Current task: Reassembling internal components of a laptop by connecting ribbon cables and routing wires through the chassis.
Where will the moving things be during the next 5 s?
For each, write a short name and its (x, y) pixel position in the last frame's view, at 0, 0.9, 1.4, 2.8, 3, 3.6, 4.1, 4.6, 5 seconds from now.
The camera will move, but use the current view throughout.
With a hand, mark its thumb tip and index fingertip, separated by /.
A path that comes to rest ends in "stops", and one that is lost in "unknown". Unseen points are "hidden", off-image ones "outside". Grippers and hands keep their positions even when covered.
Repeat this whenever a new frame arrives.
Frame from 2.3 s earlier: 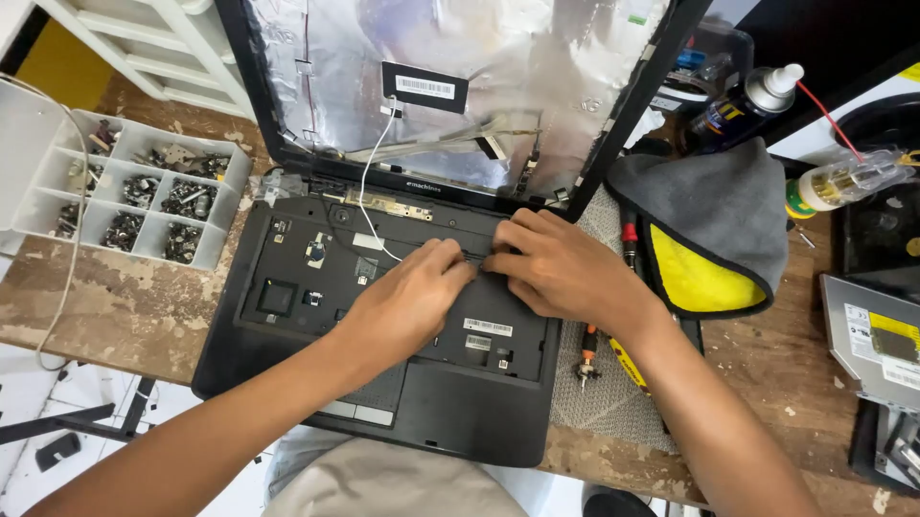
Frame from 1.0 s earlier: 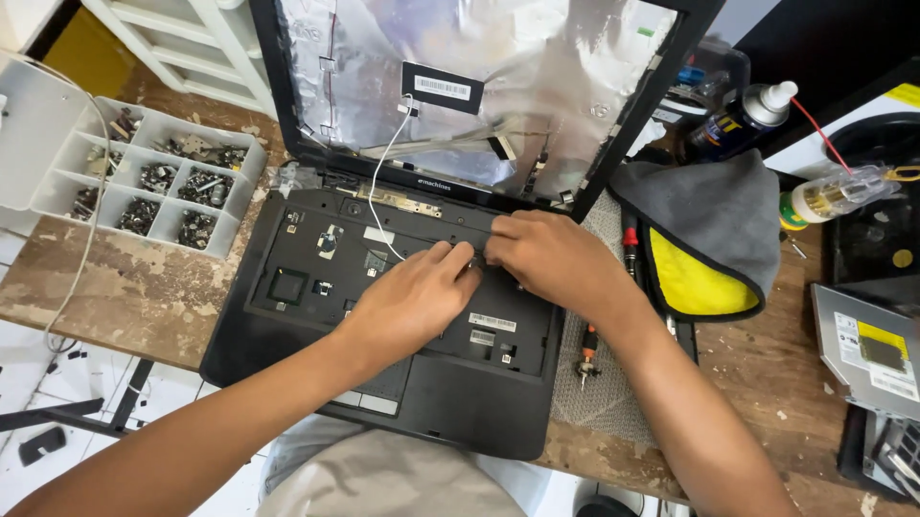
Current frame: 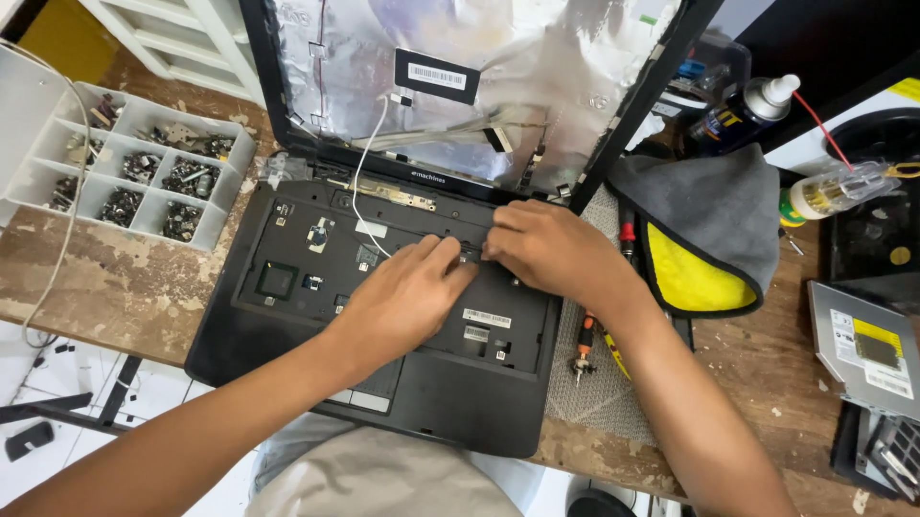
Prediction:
thin white wire: (355, 208) (355, 227) (342, 226) (353, 227) (349, 228) (330, 216) (341, 221) (343, 217) (365, 193)
thin black wire: (476, 254) (479, 249) (471, 257) (479, 257) (480, 259) (454, 261) (452, 272) (451, 269) (458, 247)
left hand: (447, 281)/(456, 278) (447, 267)/(456, 276) (444, 279)/(466, 268) (457, 280)/(466, 270) (440, 270)/(432, 279) (420, 258)/(420, 266) (427, 273)/(430, 281) (427, 274)/(432, 280) (430, 267)/(437, 277)
right hand: (492, 248)/(495, 250) (485, 258)/(496, 254) (494, 246)/(494, 256) (492, 255)/(490, 254) (489, 253)/(490, 255) (466, 261)/(462, 268) (472, 271)/(463, 281) (473, 277)/(467, 287) (474, 283)/(467, 287)

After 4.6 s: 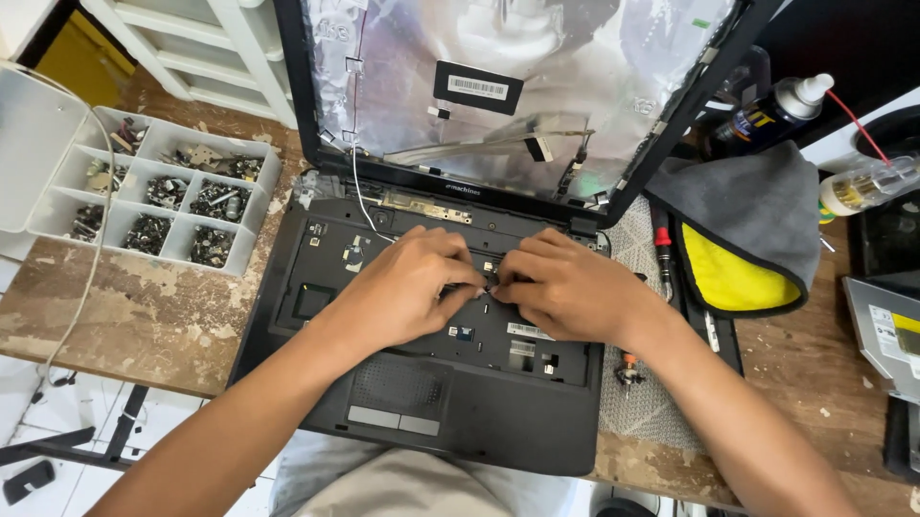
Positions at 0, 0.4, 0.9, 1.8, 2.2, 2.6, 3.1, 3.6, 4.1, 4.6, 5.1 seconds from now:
thin white wire: (379, 236) (399, 209) (436, 217) (533, 197) (524, 220) (505, 215) (420, 197) stops
thin black wire: (494, 284) (498, 261) (509, 263) (528, 268) stops
orange and black screwdriver: (630, 360) (630, 360) (630, 360) (630, 360) (630, 360) (630, 360) (629, 331) (666, 375) (592, 437) (526, 416) (542, 412)
left hand: (470, 291)/(475, 297) (469, 283)/(477, 293) (469, 284)/(467, 294) (525, 171)/(524, 179) (487, 219)/(509, 226) (443, 221)/(466, 226) (426, 273)/(395, 208) (551, 440)/(559, 387) (500, 435)/(511, 433) (449, 377)/(461, 383) (448, 359)/(451, 343)
right hand: (516, 292)/(509, 302) (516, 297)/(507, 301) (518, 294)/(510, 300) (534, 241)/(569, 203) (542, 231)/(541, 216) (547, 219)/(538, 197) (622, 329)/(633, 305) (674, 354)/(678, 332) (585, 404)/(621, 394) (524, 388)/(550, 377) (559, 385)/(599, 382)

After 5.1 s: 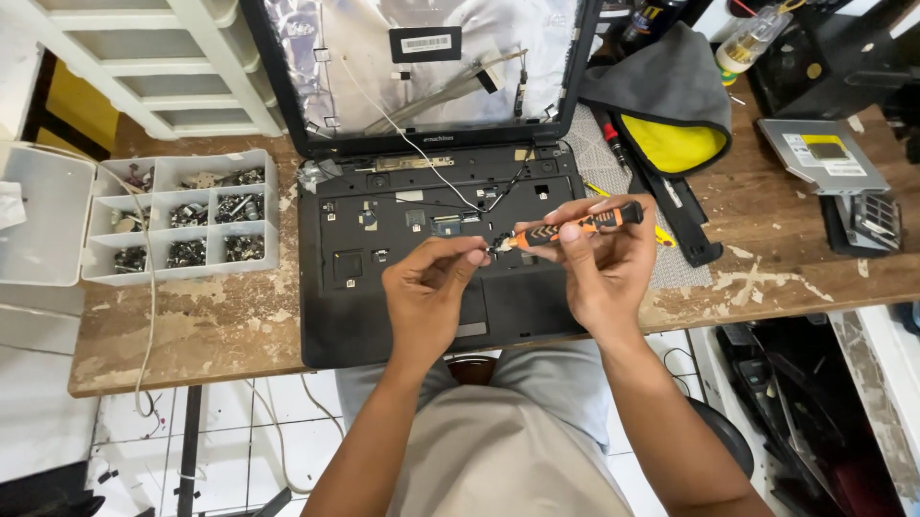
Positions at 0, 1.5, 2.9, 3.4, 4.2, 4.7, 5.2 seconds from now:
orange and black screwdriver: (565, 230) (501, 233) (494, 234) (501, 223) (496, 240) (497, 233) (500, 227)
left hand: (480, 252)/(478, 239) (486, 326)/(473, 279) (477, 326)/(472, 282) (518, 241)/(491, 208) (517, 254)/(515, 210) (511, 243)/(514, 206) (505, 232)/(512, 196)
right hand: (570, 223)/(598, 211) (491, 247)/(511, 211) (481, 262)/(510, 215) (496, 259)/(506, 215) (481, 266)/(498, 237) (477, 275)/(507, 233) (502, 260)/(517, 228)

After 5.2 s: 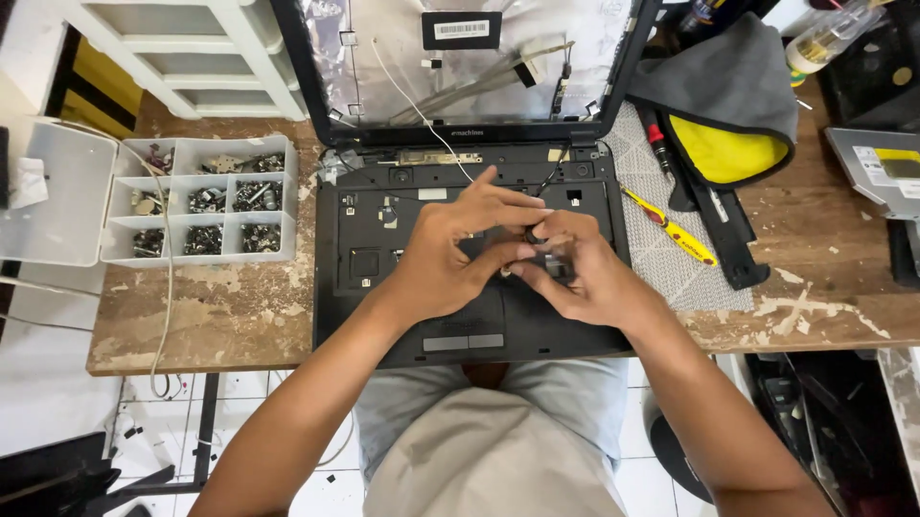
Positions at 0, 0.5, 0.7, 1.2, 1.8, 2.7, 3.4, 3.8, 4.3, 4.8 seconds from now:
orange and black screwdriver: (529, 240) (524, 241) (521, 244) (523, 240) (516, 243) (634, 225) (660, 240) (658, 231) (616, 124) (550, 153)
left hand: (534, 247)/(545, 211) (527, 243)/(555, 197) (540, 255)/(536, 209) (525, 248)/(552, 203) (542, 258)/(540, 212) (559, 265)/(574, 242) (538, 252)/(537, 247) (555, 250)/(554, 243) (561, 201)/(554, 131) (494, 193)/(500, 173)
right hand: (527, 271)/(547, 239) (517, 268)/(539, 230) (498, 281)/(524, 235) (527, 272)/(539, 233) (511, 266)/(522, 239) (605, 245)/(738, 188) (633, 252)/(773, 202) (638, 243)/(762, 188) (591, 146)/(687, 84) (531, 179)/(569, 119)

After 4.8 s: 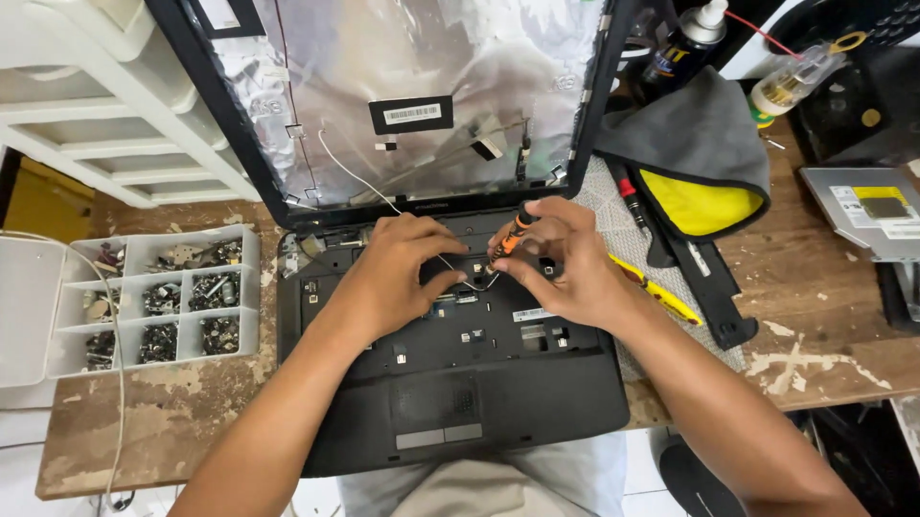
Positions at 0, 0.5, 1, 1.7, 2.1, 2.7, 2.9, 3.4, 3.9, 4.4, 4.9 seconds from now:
orange and black screwdriver: (510, 238) (503, 247) (505, 253) (512, 243) (512, 242) (498, 250) (505, 250) (493, 241) (492, 250) stops
left hand: (459, 276)/(464, 254) (463, 284)/(471, 274) (495, 276)/(495, 210) (541, 268)/(536, 198) (534, 266)/(535, 177) (509, 245)/(537, 193) (525, 258)/(519, 168) (516, 254)/(517, 195) (507, 253)/(518, 209) (494, 242)/(501, 213) (459, 259)/(469, 231)
right hand: (495, 263)/(526, 206) (499, 270)/(517, 219) (488, 277)/(517, 236) (492, 272)/(498, 237) (493, 260)/(517, 232) (494, 276)/(506, 226) (484, 272)/(510, 250) (477, 264)/(490, 220) (493, 273)/(494, 228) (497, 275)/(510, 225) (482, 271)/(508, 219)

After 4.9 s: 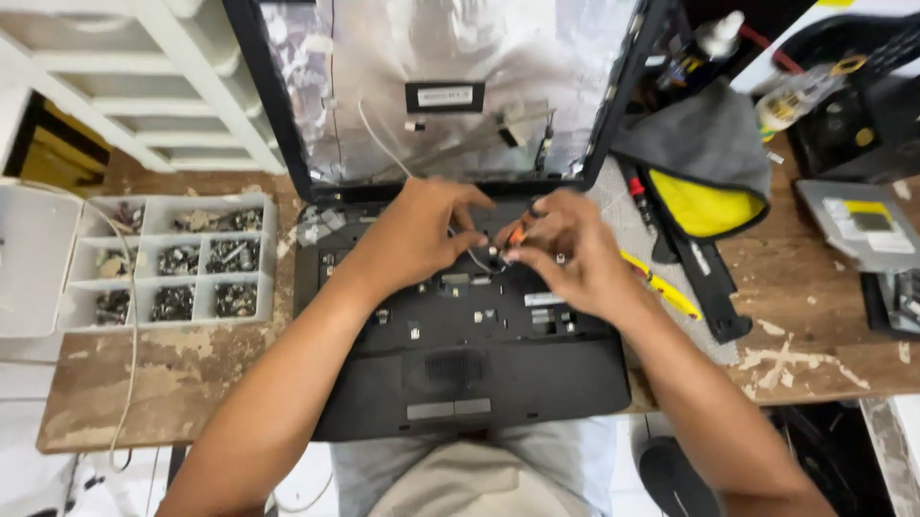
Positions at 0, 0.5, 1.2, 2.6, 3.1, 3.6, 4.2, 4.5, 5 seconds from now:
orange and black screwdriver: (517, 233) (524, 237) (524, 240) (565, 202) (551, 204) (549, 211) (570, 202) (562, 206) (576, 203)
left hand: (480, 242)/(492, 215) (478, 260)/(484, 240) (468, 251)/(483, 245) (511, 259)/(524, 247) (509, 261)/(523, 257) (520, 251)/(515, 245) (520, 252)/(540, 245) (513, 255)/(533, 255) (508, 215)/(517, 215)
right hand: (501, 254)/(531, 204) (513, 253)/(551, 218) (508, 260)/(546, 221) (523, 229)/(608, 162) (521, 227)/(578, 165) (532, 217)/(581, 166) (546, 213)/(604, 160) (534, 221)/(596, 164) (553, 209)/(623, 156)

